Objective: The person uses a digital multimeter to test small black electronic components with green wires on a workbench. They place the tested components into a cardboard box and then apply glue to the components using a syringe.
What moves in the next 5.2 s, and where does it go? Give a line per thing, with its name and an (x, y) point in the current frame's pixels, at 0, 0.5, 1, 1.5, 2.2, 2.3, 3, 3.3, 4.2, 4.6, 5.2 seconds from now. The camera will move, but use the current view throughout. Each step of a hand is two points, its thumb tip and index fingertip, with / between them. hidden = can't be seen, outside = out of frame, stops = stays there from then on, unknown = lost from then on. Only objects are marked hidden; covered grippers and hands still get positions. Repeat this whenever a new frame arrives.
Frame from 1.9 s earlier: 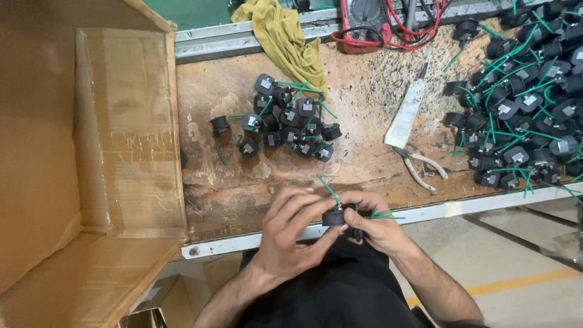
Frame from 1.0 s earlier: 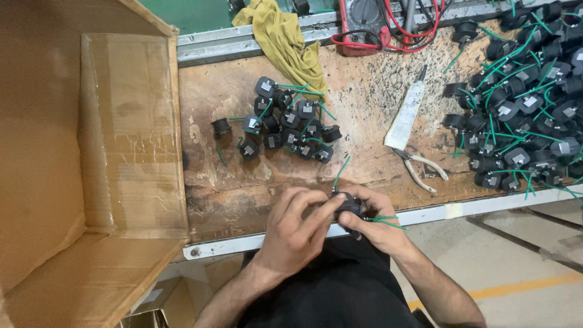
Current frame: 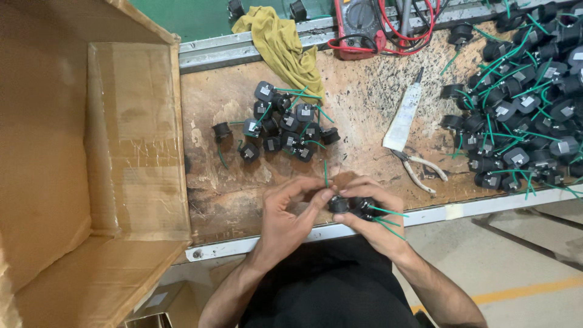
bunch of black components with green wires: (363, 208) (367, 206) (358, 205) (361, 227) (358, 231) (359, 230) (359, 220) (354, 216) (364, 214) (352, 223) (355, 221)
black component with green wire: (338, 204) (342, 203) (337, 204) (344, 206) (343, 212) (345, 209) (352, 215) hidden hidden hidden hidden
black component with green wire: (291, 141) (291, 141) (291, 141) (291, 141) (291, 141) (291, 141) (302, 181) (313, 202) (338, 206) (346, 203) (344, 198)
black component with green wire: (305, 153) (305, 153) (305, 153) (305, 153) (305, 153) (305, 153) (319, 171) stops
left hand: (330, 195)/(330, 185) (335, 217)/(336, 185) (336, 213)/(333, 187) (345, 224)/(340, 181) (346, 223)/(342, 192) (338, 226)/(327, 188) (294, 168)/(295, 163) (289, 178)/(295, 173) (341, 219)/(333, 187) (335, 221)/(334, 198) (334, 212)/(340, 199)
right hand: (337, 219)/(344, 196) (345, 216)/(353, 195) (340, 216)/(347, 192) (360, 206)/(341, 194) (359, 209)/(337, 196) (362, 206)/(335, 199) (370, 215)/(356, 201) (338, 223)/(345, 204) (338, 218)/(349, 196) (343, 218)/(339, 195) (344, 216)/(343, 197)

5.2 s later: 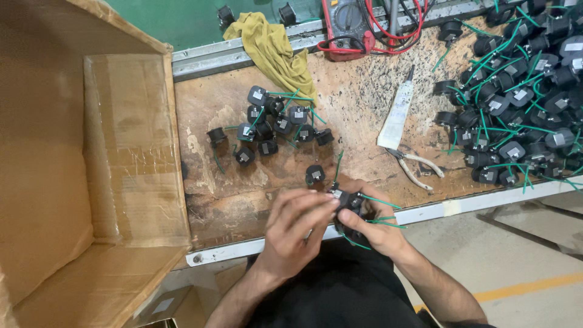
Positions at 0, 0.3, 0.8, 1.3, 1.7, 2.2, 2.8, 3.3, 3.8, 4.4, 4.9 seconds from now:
bunch of black components with green wires: (353, 221) (351, 237) (350, 233) (355, 234) (358, 217) (358, 206) (359, 206) (356, 204) (358, 202) (356, 193) (358, 193)
black component with green wire: (340, 199) (336, 210) (336, 209) (342, 216) hidden hidden hidden hidden hidden hidden hidden
black component with green wire: (314, 174) (314, 174) (314, 174) (314, 174) (314, 174) (320, 174) (326, 189) (326, 193) (333, 196) hidden hidden
black component with green wire: (323, 138) (323, 138) (323, 138) (323, 138) (323, 138) (323, 138) (323, 138) (323, 138) (323, 138) (317, 142) (313, 146)
left hand: (331, 212)/(335, 200) (337, 222)/(330, 188) (338, 223)/(330, 195) (340, 235)/(339, 200) (320, 189)/(300, 168) (325, 185)/(316, 160) (341, 203)/(323, 172) (341, 202)/(326, 176) (346, 202)/(334, 176) (327, 154)/(333, 125) (313, 165)/(321, 137)
right hand: (343, 216)/(341, 197) (350, 219)/(332, 204) (351, 215)/(335, 201) (355, 217)/(330, 204) (373, 221)/(349, 193) (377, 199)/(350, 177) (378, 190)/(346, 176) (375, 186)/(341, 171) (371, 181)/(339, 173) (377, 176)/(347, 168) (380, 175)/(349, 167)

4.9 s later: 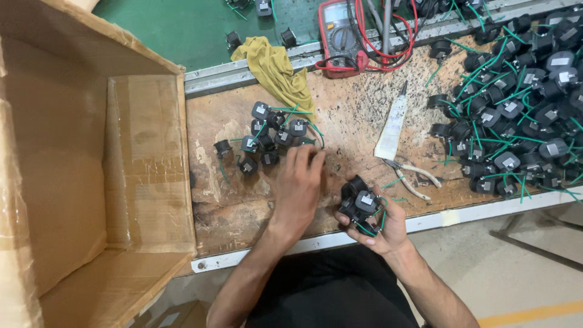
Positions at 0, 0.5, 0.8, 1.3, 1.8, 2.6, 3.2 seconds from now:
black component with green wire: (314, 159) (331, 184) (331, 187) (332, 190) (331, 199) (346, 197) hidden
black component with green wire: (304, 143) (304, 143) (304, 143) (304, 143) (304, 143) (304, 143) (310, 161)
left hand: (315, 177)/(322, 150) (328, 197)/(320, 170) (331, 201)/(323, 172) (335, 203)/(328, 176) (343, 207)/(329, 182) (327, 194)/(324, 168) (310, 161)/(303, 157)
right hand: (380, 187)/(350, 179) (380, 187)/(350, 177) (381, 186)/(350, 176) (381, 186)/(350, 178) (380, 186)/(351, 177) (388, 184)/(351, 184) (393, 184)/(354, 181)

